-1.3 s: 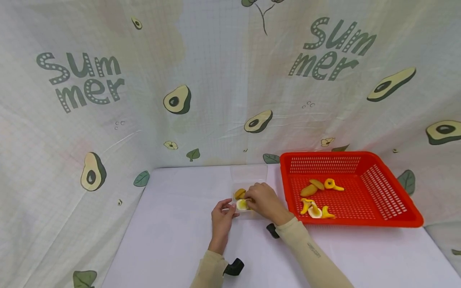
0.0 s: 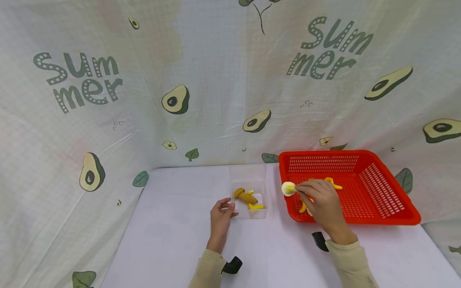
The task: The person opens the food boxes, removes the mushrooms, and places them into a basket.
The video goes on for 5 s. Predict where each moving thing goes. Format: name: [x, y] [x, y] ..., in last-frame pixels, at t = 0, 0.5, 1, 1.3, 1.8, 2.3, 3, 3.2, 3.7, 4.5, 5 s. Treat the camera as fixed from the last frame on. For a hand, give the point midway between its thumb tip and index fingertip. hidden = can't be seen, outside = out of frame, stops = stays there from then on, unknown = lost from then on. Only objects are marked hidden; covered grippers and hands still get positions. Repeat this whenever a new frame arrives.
yellow chanterelle with white cap: [290, 189] [319, 193] [324, 193] [332, 193] stops
brown thick-stemmed mushroom: [245, 196] [245, 196] [245, 196] [245, 196] [245, 196] [240, 195] [239, 195] [241, 197] [243, 199] [249, 188] [270, 189]
right hand: [301, 194] [330, 196] [330, 196] [298, 200] [260, 198] [240, 196] [239, 199] [240, 199] [244, 200] [249, 187] [274, 190]

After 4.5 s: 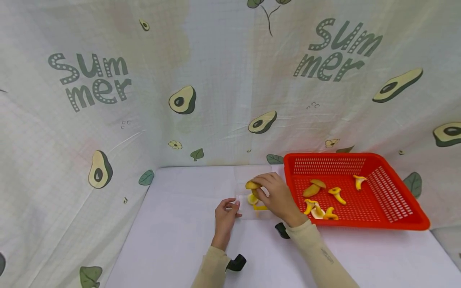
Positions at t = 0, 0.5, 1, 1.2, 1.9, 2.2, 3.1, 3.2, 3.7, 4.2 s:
brown thick-stemmed mushroom: [254, 188] [276, 190] [312, 190] [322, 189] [337, 191] [330, 190] stops
right hand: [254, 187] [280, 191] [319, 191] [331, 192] [345, 192] [335, 194] [268, 201] [265, 201] [256, 199] [256, 199]

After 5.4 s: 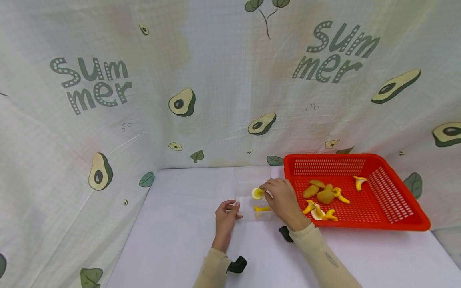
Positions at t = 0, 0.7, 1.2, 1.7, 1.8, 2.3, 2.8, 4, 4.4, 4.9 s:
yellow chanterelle with white cap: [259, 193] [292, 188] [310, 192] [321, 196] [324, 195] [335, 197] [340, 201] [363, 210] stops
right hand: [264, 193] [302, 189] [322, 193] [334, 195] [337, 195] [350, 197] [353, 200] [279, 202] [259, 206] [256, 210]

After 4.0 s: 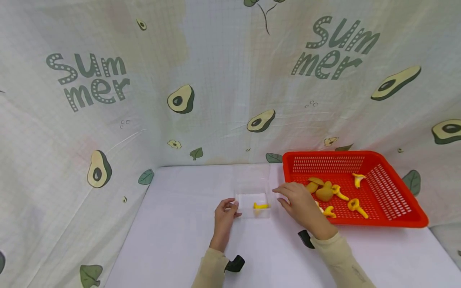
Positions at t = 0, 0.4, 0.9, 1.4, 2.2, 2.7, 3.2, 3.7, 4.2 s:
slender yellow chanterelle: [261, 206] [261, 206] [261, 206] [255, 206] [258, 193] [283, 186] [308, 190] [321, 194] [331, 194]
right hand: [278, 199] [258, 204] [255, 207] [255, 210] [259, 195] [288, 188] [315, 193] [329, 198] [340, 198]

